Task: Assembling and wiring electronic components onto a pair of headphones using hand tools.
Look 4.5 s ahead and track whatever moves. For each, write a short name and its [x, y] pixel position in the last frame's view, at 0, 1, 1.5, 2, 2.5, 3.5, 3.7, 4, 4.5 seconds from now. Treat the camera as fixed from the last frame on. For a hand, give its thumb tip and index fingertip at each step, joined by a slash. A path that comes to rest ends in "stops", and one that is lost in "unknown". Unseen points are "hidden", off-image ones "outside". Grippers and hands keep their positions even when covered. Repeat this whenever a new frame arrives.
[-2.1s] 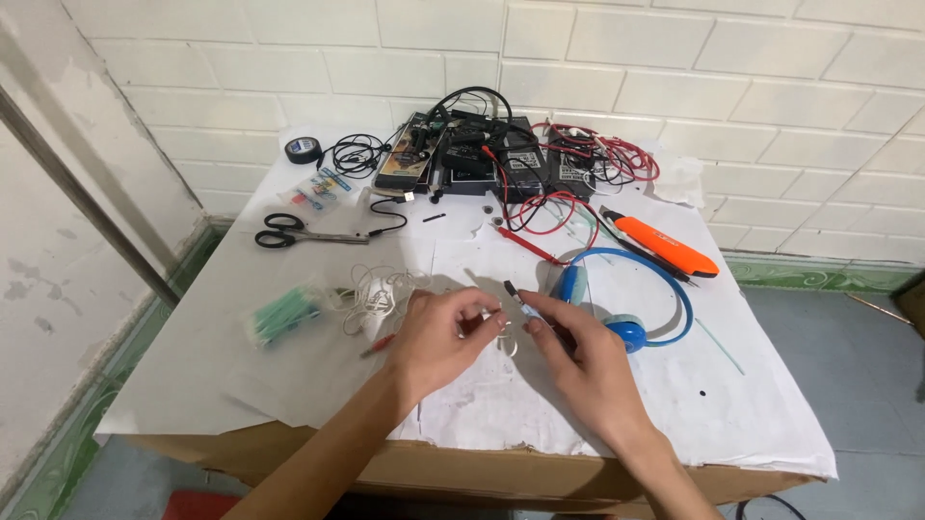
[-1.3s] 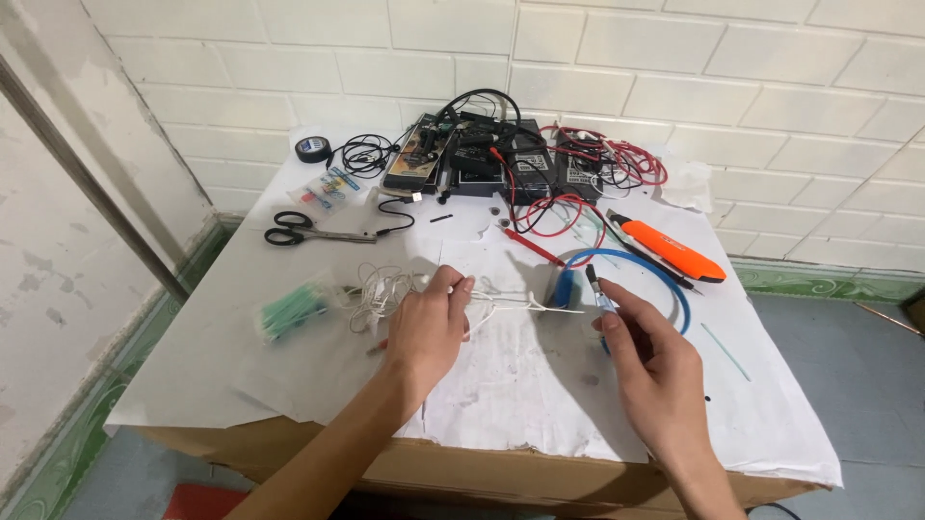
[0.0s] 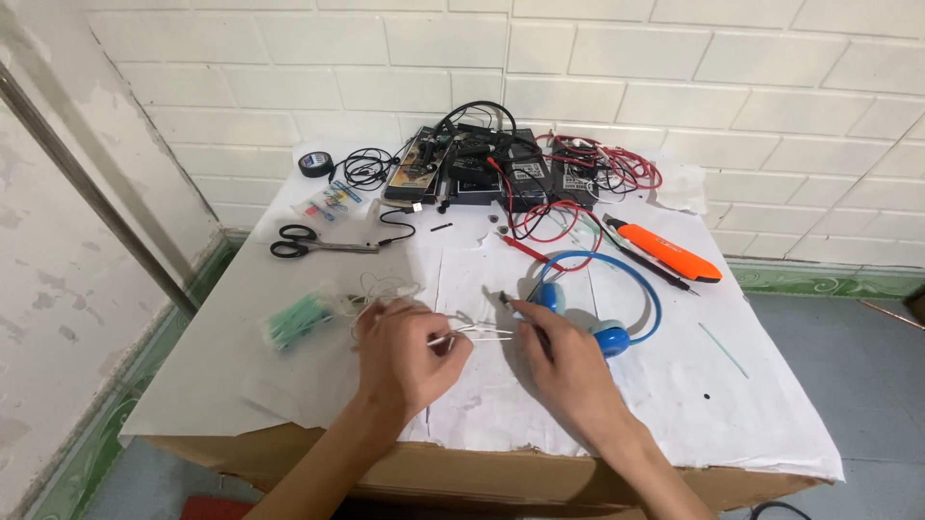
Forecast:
small light-blue brush: [517, 313] [536, 345] [562, 356] [551, 355] [534, 375] [550, 353] stops
white headphone cable with inline control: [460, 332] [421, 313] [424, 322] [427, 319] [402, 319] [408, 325] [408, 325] [408, 325] [387, 321]
bag of green cotton swabs: [298, 319] [298, 319] [298, 319] [298, 319] [298, 319] [287, 311] [290, 258] [461, 237] [464, 239]
left hand: [455, 335]/[436, 362] [497, 364]/[513, 354] [516, 370]/[498, 378] [508, 353]/[510, 363] [485, 388]/[503, 354] [304, 327]/[301, 284] [309, 270]/[290, 230] [432, 245]/[417, 198] [328, 327]/[336, 315]
right hand: [525, 328]/[513, 304] [556, 385]/[540, 344] [578, 395]/[571, 359] [563, 395]/[560, 361] [547, 410]/[546, 380] [560, 390]/[561, 362] [556, 391]/[561, 365] [562, 389]/[567, 358] [566, 387]/[564, 359]

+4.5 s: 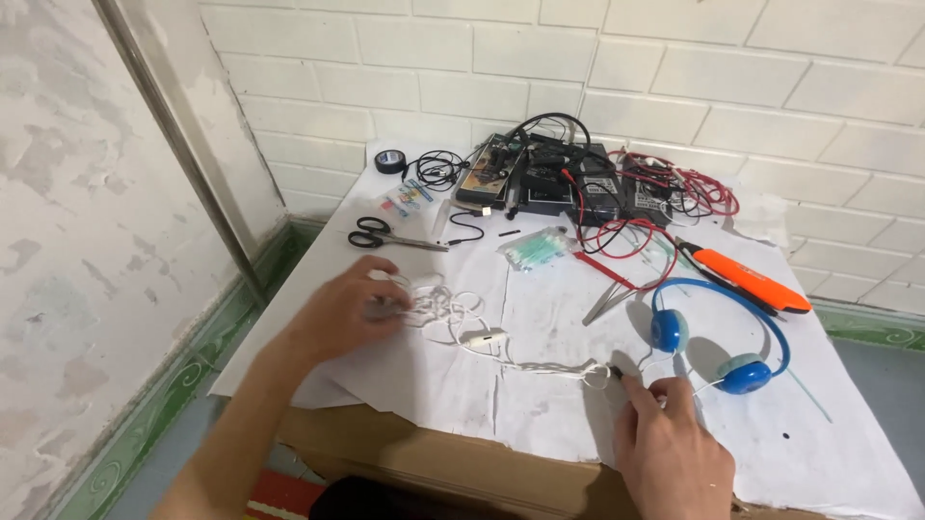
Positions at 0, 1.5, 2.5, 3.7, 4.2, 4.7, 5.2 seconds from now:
small light-blue brush: [617, 373] [571, 360] [552, 372] hidden [539, 361] stops
left hand: [399, 320]/[407, 309] [533, 406]/[540, 349] [525, 398]/[539, 350] [521, 392]/[541, 353] [523, 392]/[529, 353] [491, 387]/[515, 329] [488, 362]/[507, 322]
right hand: [631, 409]/[630, 381] [578, 394]/[577, 365] [563, 406]/[562, 378] [549, 418]/[545, 394] [550, 399]/[548, 366] [547, 399]/[543, 375] [559, 406]/[549, 373]

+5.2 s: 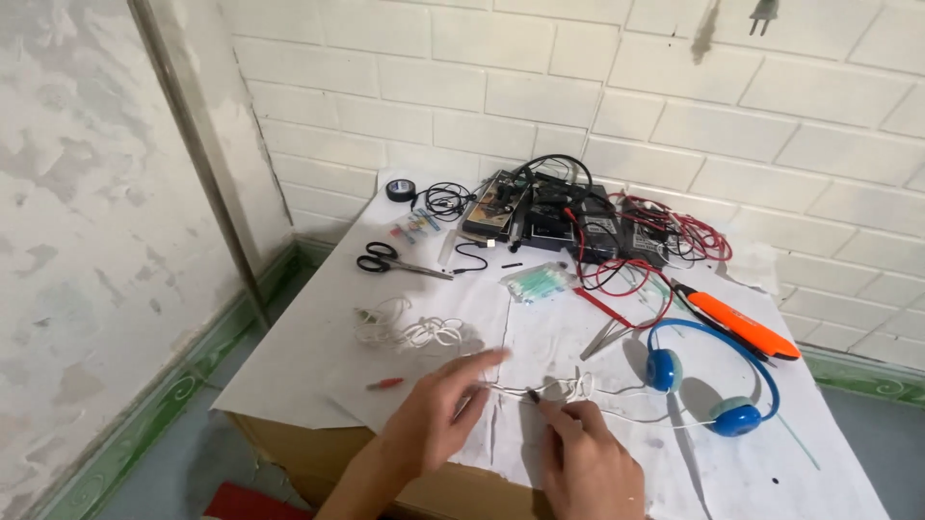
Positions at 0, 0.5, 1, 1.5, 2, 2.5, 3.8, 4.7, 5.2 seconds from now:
small light-blue brush: [535, 397] [532, 393] [529, 383] [550, 380] [567, 370] [526, 391] [607, 396] [523, 396] [542, 387]
white headphone cable with inline control: [441, 344] [438, 341] [445, 340] [501, 377] [481, 368] [450, 365] [531, 386] [492, 394] [503, 401]
left hand: [485, 392]/[505, 353] [512, 387]/[516, 392] [496, 404]/[515, 374] [494, 389]/[504, 379] [478, 379]/[482, 359] [433, 373]/[446, 370] [518, 397]/[519, 389] [489, 417]/[507, 362] [477, 416]/[510, 390]
right hand: [551, 439]/[542, 406] [542, 434]/[541, 398] [538, 420]/[534, 393] [561, 415]/[558, 393] [574, 409]/[572, 375] [533, 431]/[534, 406] [617, 436]/[613, 396] [538, 441]/[528, 403] [552, 440]/[547, 382]

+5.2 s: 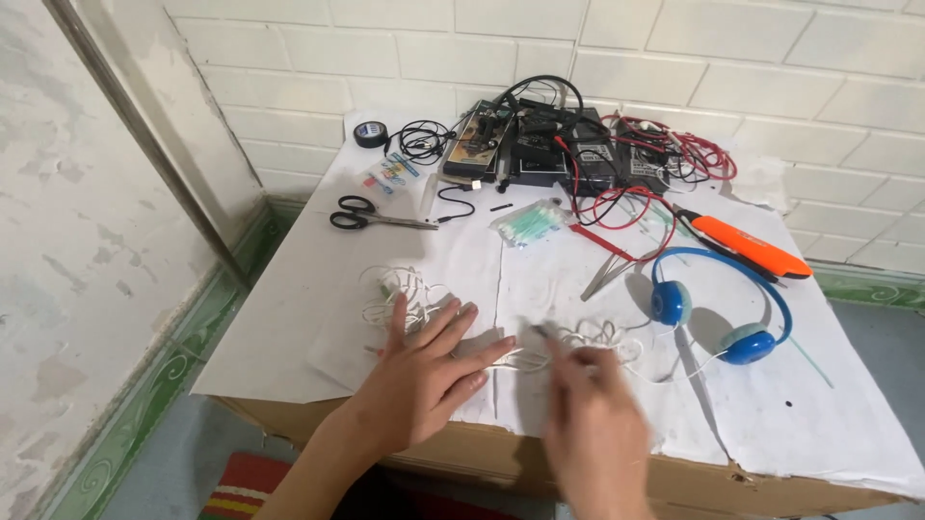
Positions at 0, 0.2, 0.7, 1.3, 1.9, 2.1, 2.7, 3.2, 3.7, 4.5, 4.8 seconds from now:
small light-blue brush: [543, 335] [528, 352] [512, 347] [490, 339] [547, 333] [612, 421] [555, 302] [520, 326] [562, 256] [553, 340] [535, 355]
white headphone cable with inline control: [503, 355] [501, 354] [493, 354] [476, 337] [483, 351] [483, 353] [488, 341] [530, 321] [544, 242] [529, 336] [516, 337]
left hand: [476, 374]/[509, 343] [484, 370]/[500, 331] [475, 379]/[488, 347] [479, 359]/[466, 365] [474, 332]/[464, 330] [448, 325]/[453, 316] [493, 374]/[504, 350] [516, 331]/[534, 323] [535, 254]/[540, 225] [534, 372]/[537, 343] [516, 368]/[525, 354]
right hand: [558, 388]/[548, 330] [549, 403]/[537, 360] [587, 386]/[576, 358] [515, 382]/[500, 343] [552, 355]/[549, 333] [631, 432]/[591, 405] [570, 313]/[545, 285] [537, 372]/[524, 329] [579, 293]/[566, 251] [574, 383]/[562, 346] [549, 406]/[540, 362]

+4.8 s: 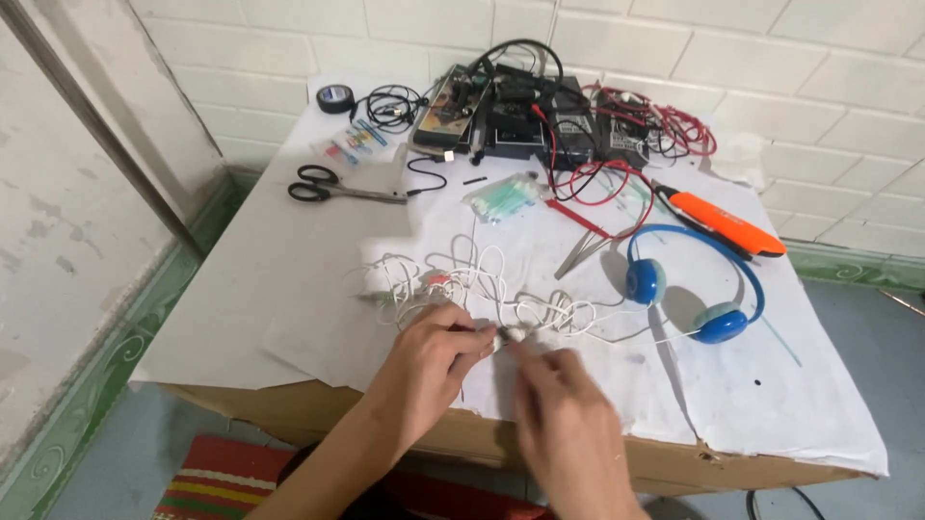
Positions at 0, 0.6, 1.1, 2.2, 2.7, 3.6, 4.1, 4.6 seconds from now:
small light-blue brush: [507, 337] [514, 334] [551, 323] [536, 351] [508, 355] [519, 224] stops
blue headphones: [695, 283] [695, 283] [695, 283] [695, 283] [695, 283] [695, 283] [667, 256] [631, 214]
white headphone cable with inline control: [488, 318] [492, 323] [509, 318] [503, 333] [500, 321] [514, 315] [527, 286] [510, 312]
left hand: [488, 350]/[497, 335] [486, 355]/[487, 340] [498, 347]/[492, 340] [507, 366]/[504, 348] [483, 376]/[501, 358] [558, 384]/[574, 357] [528, 311]/[527, 294] [580, 399]/[579, 378]
right hand: [521, 388]/[512, 344] [531, 379]/[523, 335] [561, 375]/[559, 326] [551, 396]/[542, 357] [519, 407]/[514, 363] [709, 291]/[724, 202] [663, 300]/[692, 275] [736, 229]/[755, 197]

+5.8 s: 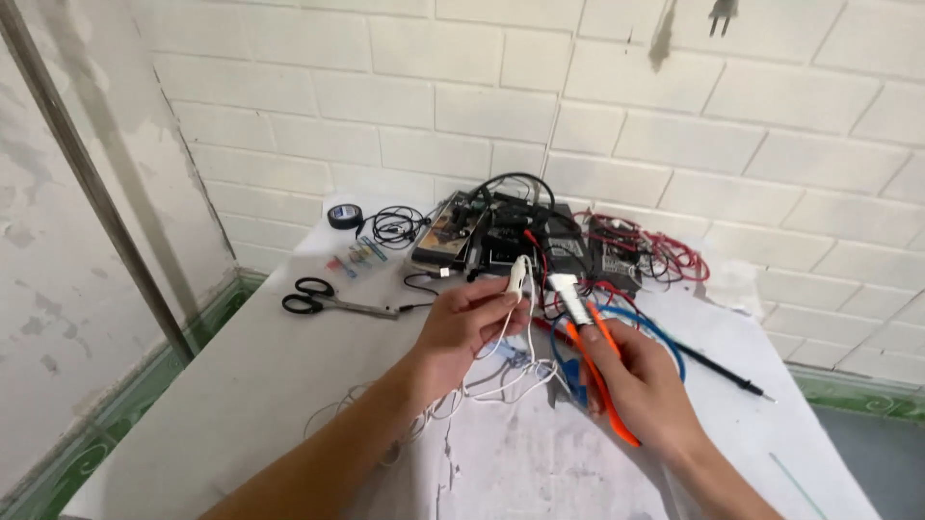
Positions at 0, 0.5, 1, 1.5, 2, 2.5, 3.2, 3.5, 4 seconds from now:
white headphone cable with inline control: [499, 354] [505, 367] [505, 370] [514, 371] [492, 364] [493, 371] stops
left hand: [515, 301]/[527, 290] [528, 311]/[535, 294] [528, 311]/[532, 302] [536, 318]/[538, 317] [516, 296]/[522, 284] [518, 313]/[524, 295] stops
right hand: [585, 328]/[573, 354] [575, 342]/[590, 388] [578, 345]/[584, 387] [583, 355]/[587, 392] [608, 335]/[588, 333] [587, 352]/[577, 348] [586, 356]/[576, 348] [589, 356]/[578, 348] [595, 353]/[584, 346]

